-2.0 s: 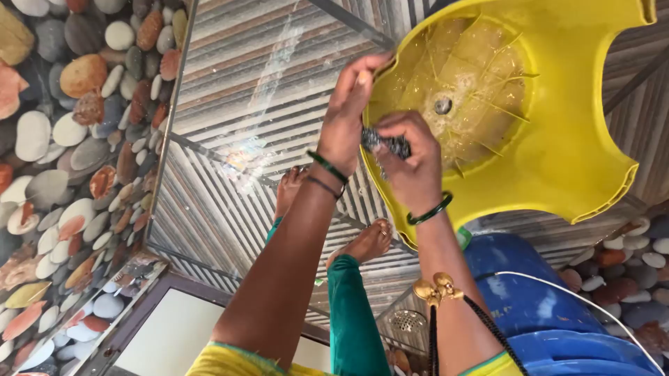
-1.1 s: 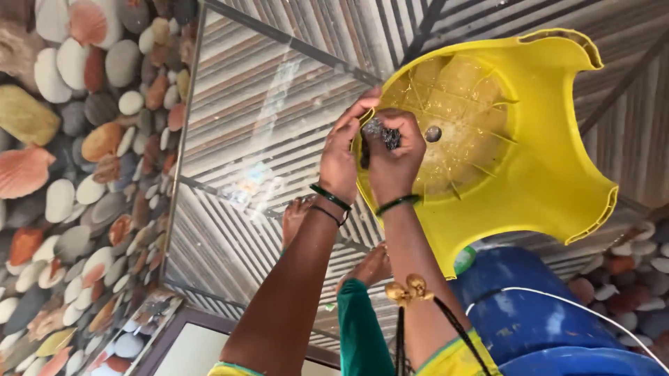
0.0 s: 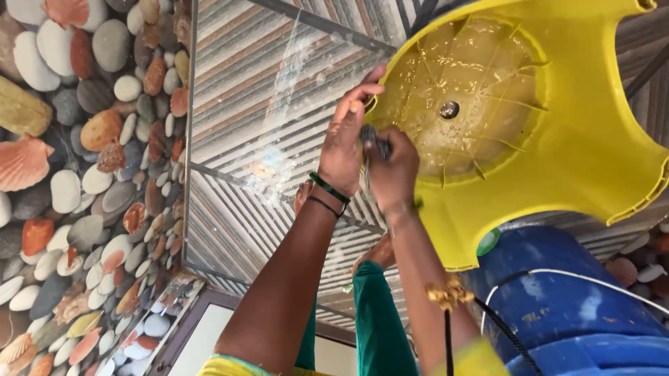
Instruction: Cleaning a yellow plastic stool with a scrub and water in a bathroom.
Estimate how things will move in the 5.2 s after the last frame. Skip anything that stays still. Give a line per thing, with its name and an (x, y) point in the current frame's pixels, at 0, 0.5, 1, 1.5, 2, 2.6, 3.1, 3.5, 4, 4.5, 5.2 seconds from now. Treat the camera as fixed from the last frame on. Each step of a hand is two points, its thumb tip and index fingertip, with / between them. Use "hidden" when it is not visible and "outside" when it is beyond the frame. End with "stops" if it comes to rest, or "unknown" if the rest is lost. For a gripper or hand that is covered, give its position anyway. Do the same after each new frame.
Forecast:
yellow plastic stool: (507, 131) (506, 128) (495, 132) (491, 127) (502, 127) (497, 141) (490, 144) (489, 147) (497, 138) (494, 148) (510, 149)
steel wool scrubber: (375, 145) (373, 177) (369, 166) (366, 142) (374, 157) (382, 156) (388, 161) (394, 218) (388, 164) (415, 200) (411, 221)
left hand: (356, 101)/(384, 89) (353, 101)/(383, 92) (353, 103)/(380, 92) (344, 113)/(368, 98) (352, 123)/(377, 109) (369, 85)/(383, 60) (397, 85)/(395, 42) (417, 79)/(413, 45) (374, 133)/(370, 105) (377, 167)/(371, 154) (392, 123)/(383, 113)
right hand: (367, 148)/(372, 148) (361, 168)/(367, 169) (364, 153)/(373, 155) (361, 145)/(366, 139) (366, 156)/(377, 153) (372, 154)/(385, 158) (387, 162)/(388, 154) (381, 222)/(390, 214) (377, 168)/(384, 158) (411, 201)/(412, 195) (398, 217)/(408, 212)

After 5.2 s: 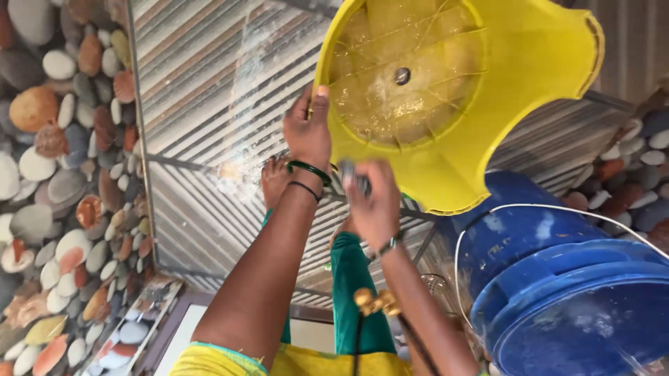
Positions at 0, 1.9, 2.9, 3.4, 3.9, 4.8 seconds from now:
yellow plastic stool: (439, 94) (458, 143) (558, 211) (560, 231) (534, 190) (461, 157)
steel wool scrubber: (354, 180) (311, 214) stops
left hand: (322, 90)/(315, 82) (491, 240)/(486, 233) (538, 216)/(572, 174) (535, 264)/(590, 214) (487, 150)/(466, 94) (364, 94)/(352, 124)
right hand: (346, 180)/(356, 174) (555, 364)/(552, 353) outside/(591, 360) (595, 375)/(570, 346) outside/(586, 363) (549, 360)/(546, 353)

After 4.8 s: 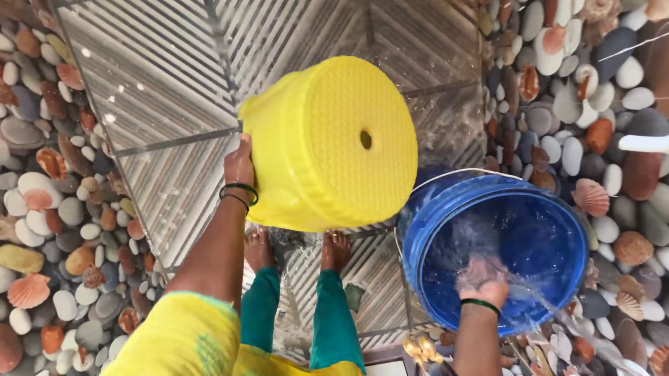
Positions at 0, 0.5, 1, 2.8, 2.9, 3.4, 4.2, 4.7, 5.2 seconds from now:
yellow plastic stool: (329, 144) (332, 155) (364, 95) (189, 88) (205, 93) (357, 104) (391, 97) (397, 102) (384, 128)
left hand: (244, 134)/(256, 154) (248, 135)/(253, 154) (301, 123)/(286, 133) (206, 117)/(201, 125) (207, 116)/(211, 124) (276, 127)/(296, 137) (393, 174)/(394, 157) (403, 142)/(404, 107) (395, 185)/(409, 130)
right hand: (496, 260)/(493, 257) (495, 264)/(488, 259) (495, 248)/(491, 239) (353, 168)/(334, 163) (288, 139)/(279, 128) (355, 151)/(369, 124) (494, 253)/(484, 238) (502, 256)/(498, 244) (497, 262)/(493, 252)

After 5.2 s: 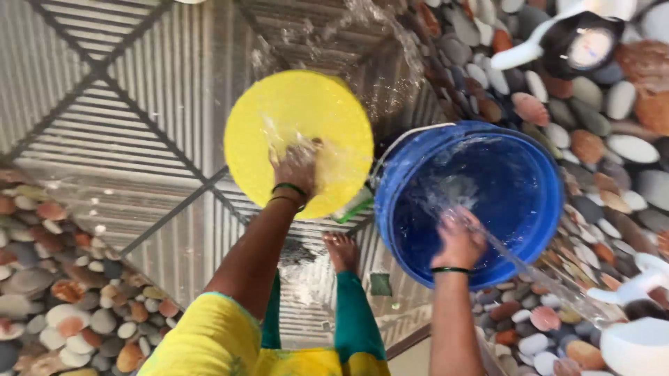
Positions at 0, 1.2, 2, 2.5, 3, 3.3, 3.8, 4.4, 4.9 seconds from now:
yellow plastic stool: (299, 141) (308, 125) (303, 130) (297, 134) (292, 127) (289, 126) (273, 132) stops
left hand: (335, 186)/(318, 133) (331, 184)/(334, 127) (353, 165)/(300, 116) (353, 169)/(310, 115) (327, 181)/(314, 117) (328, 173)/(298, 107) (341, 159)/(306, 122) (337, 184)/(312, 136) (285, 177)/(274, 142)
right hand: (461, 211)/(456, 202) (459, 200)/(444, 191) (475, 210)/(474, 204) (469, 211)/(469, 205) (473, 207)/(471, 201) (439, 183)/(422, 176) (438, 189)/(421, 187) (391, 193)/(382, 200) (313, 241)/(311, 235)

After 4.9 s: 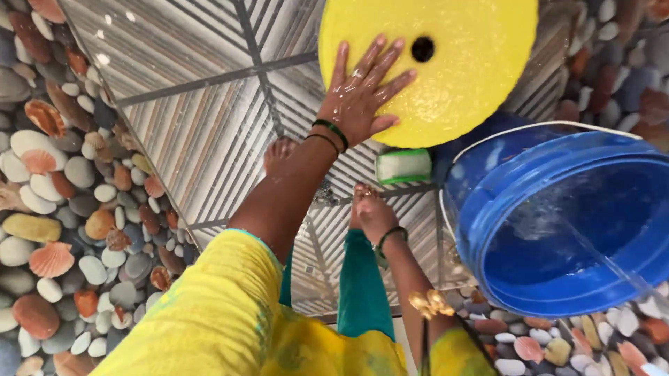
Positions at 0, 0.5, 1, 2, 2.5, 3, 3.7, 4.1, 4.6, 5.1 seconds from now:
yellow plastic stool: (426, 57) (426, 57) (429, 52) (426, 52) (424, 52) (413, 46) (408, 57) (423, 57) (412, 68) (414, 93)
steel wool scrubber: (324, 194) (364, 164) (436, 110) (528, 63) (488, 124) (542, 33) (529, 29) (430, 176) (386, 209) (379, 206)
green soap dish with soap: (403, 166) (403, 166) (403, 166) (403, 166) (403, 166) (403, 166) (403, 166) (403, 166) (398, 173) (384, 178)
left hand: (397, 124)/(414, 72) (405, 125)/(419, 75) (402, 126)/(424, 31) (412, 142)/(416, 37) (414, 139)/(416, 38) (410, 141)/(412, 40) (409, 146)/(411, 43) (405, 146)/(409, 48) (368, 167)/(362, 136) (427, 150)/(433, 87)
right hand: (362, 203)/(361, 195) (315, 206)/(320, 186) (412, 120)/(434, 108) (499, 71)/(516, 68) (483, 114)/(496, 96) (512, 68)/(537, 49) (497, 63)/(512, 52) (428, 168)/(441, 166) (395, 183)/(396, 195) (389, 184)/(395, 183)

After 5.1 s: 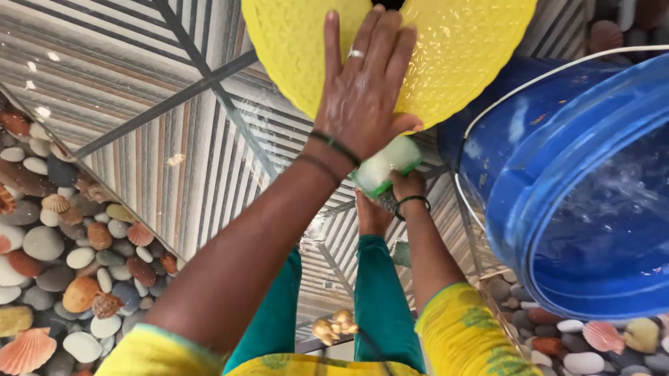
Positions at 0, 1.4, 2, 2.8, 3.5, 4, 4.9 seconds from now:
yellow plastic stool: (389, 47) (266, 34) (292, 98) (265, 103) (265, 103) (273, 105) (270, 99)
steel wool scrubber: (387, 201) (456, 284) (418, 252) (248, 191) (190, 131) (258, 78) (213, 157)
green soap dish with soap: (386, 165) (422, 249) (360, 214) (177, 221) (214, 168) (180, 182) (180, 182)
left hand: (421, 127)/(409, 25) (208, 36)/(138, 48) (303, 161)/(295, 144) (190, 231)/(176, 216) (223, 178)/(209, 178) (196, 172)/(193, 151) (219, 151)/(176, 152)
right hand: (393, 173)/(400, 168) (440, 244)/(444, 230) (391, 209)/(400, 201) (243, 192)/(235, 161) (202, 162)/(181, 127) (237, 110)/(232, 89) (212, 158)/(205, 144)

